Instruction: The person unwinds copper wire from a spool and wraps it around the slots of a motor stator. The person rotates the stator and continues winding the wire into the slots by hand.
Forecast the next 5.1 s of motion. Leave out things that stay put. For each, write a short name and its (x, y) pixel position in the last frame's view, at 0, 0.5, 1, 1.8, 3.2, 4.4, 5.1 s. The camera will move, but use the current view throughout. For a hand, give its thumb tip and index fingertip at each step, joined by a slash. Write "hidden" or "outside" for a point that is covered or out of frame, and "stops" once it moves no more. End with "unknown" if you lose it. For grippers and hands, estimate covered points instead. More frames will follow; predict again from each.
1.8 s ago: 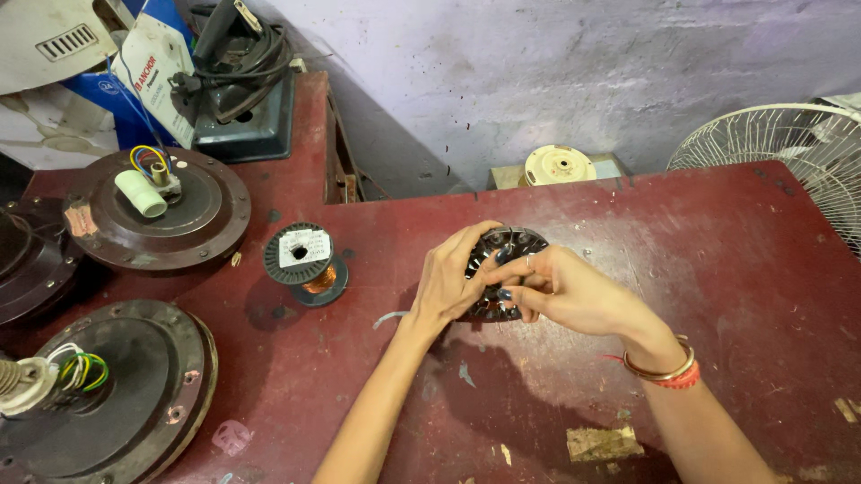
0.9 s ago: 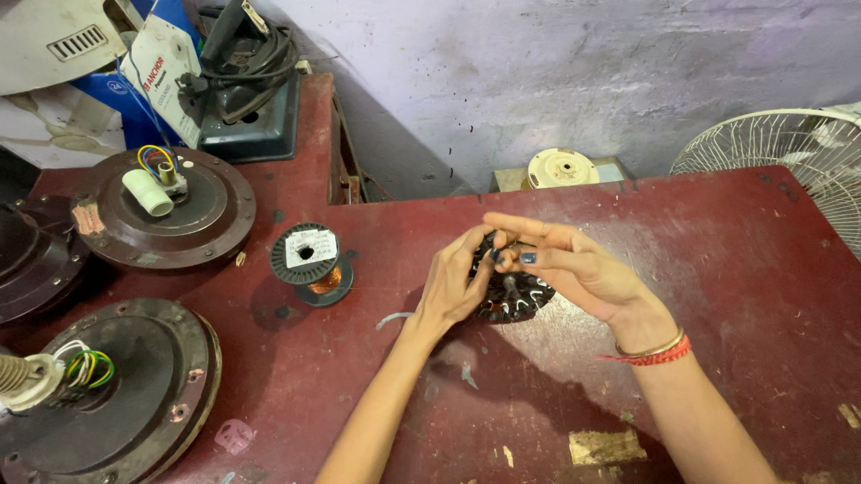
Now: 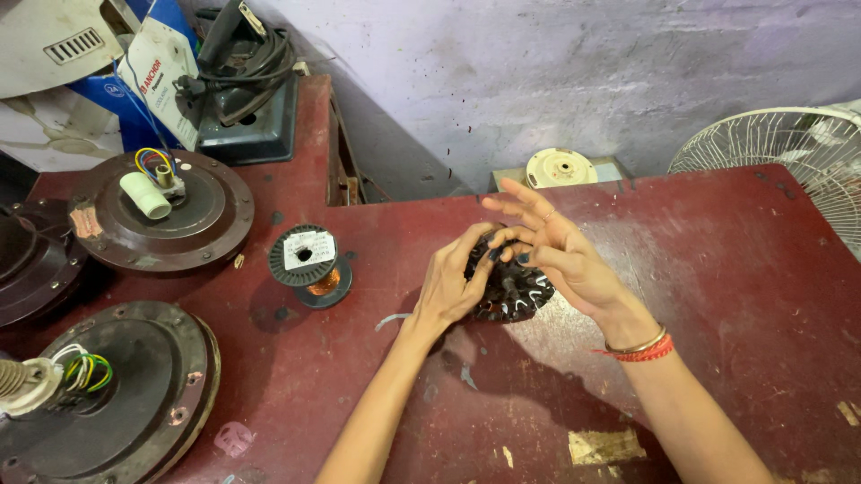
thin copper wire strand: (503, 250) (506, 242) (511, 244) (514, 243) (529, 240) (517, 279) (498, 300)
left hand: (490, 254)/(491, 227) (494, 257)/(478, 225) (502, 261)/(478, 226) (498, 264)/(492, 236) (507, 267)/(504, 239) (505, 271)/(501, 252) (510, 267)/(495, 227)
right hand: (530, 261)/(504, 183) (532, 246)/(502, 203) (534, 246)/(503, 214) (537, 242)/(508, 214) (538, 237)/(532, 229) (531, 290)/(526, 281) (506, 308)/(502, 302)

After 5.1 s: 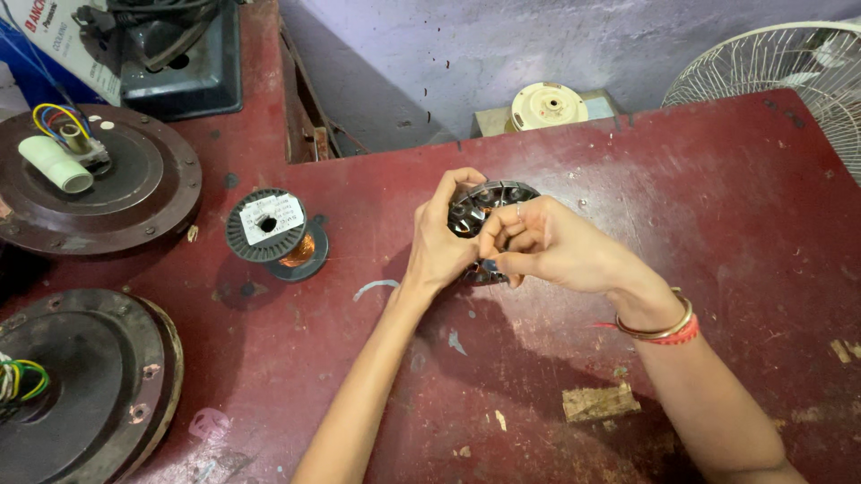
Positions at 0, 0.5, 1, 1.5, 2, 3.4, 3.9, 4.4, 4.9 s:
black slotted motor stator: (492, 231) (505, 230) (507, 226) (511, 228) (510, 227) (501, 238) stops
thin copper wire strand: (486, 261) (470, 299) (461, 292) (472, 288) (477, 279) (506, 204) (499, 240) (494, 181) (494, 188)
left hand: (497, 223)/(479, 179) (492, 208)/(482, 177) (484, 200)/(485, 178) (489, 199)/(488, 179) (489, 196)/(486, 181) (478, 193)/(482, 189) (469, 187)/(489, 192) stops
right hand: (495, 269)/(490, 262) (494, 299)/(466, 297) (488, 294)/(456, 290) (495, 294)/(460, 282) (496, 284)/(470, 274) (529, 212)/(502, 196) (532, 190)/(503, 174) (540, 182)/(503, 159) (538, 186)/(506, 143)

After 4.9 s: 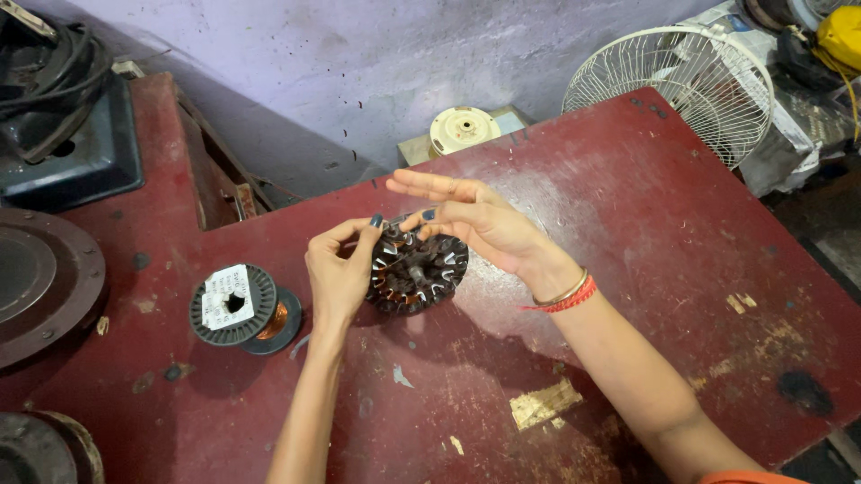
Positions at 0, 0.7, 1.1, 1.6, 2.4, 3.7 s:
thin copper wire strand: (398, 219) (407, 222) (401, 230) (398, 243) (407, 285) (410, 253)
left hand: (372, 226)/(380, 221) (362, 231)/(373, 233) (361, 231)/(370, 234) (364, 228)/(375, 233) (373, 223)/(400, 221) (375, 223)/(399, 233)
right hand: (434, 213)/(399, 177) (432, 219)/(404, 213) (421, 225)/(397, 231) (411, 239)/(398, 254) (417, 268)/(415, 290) (431, 258)/(417, 248)

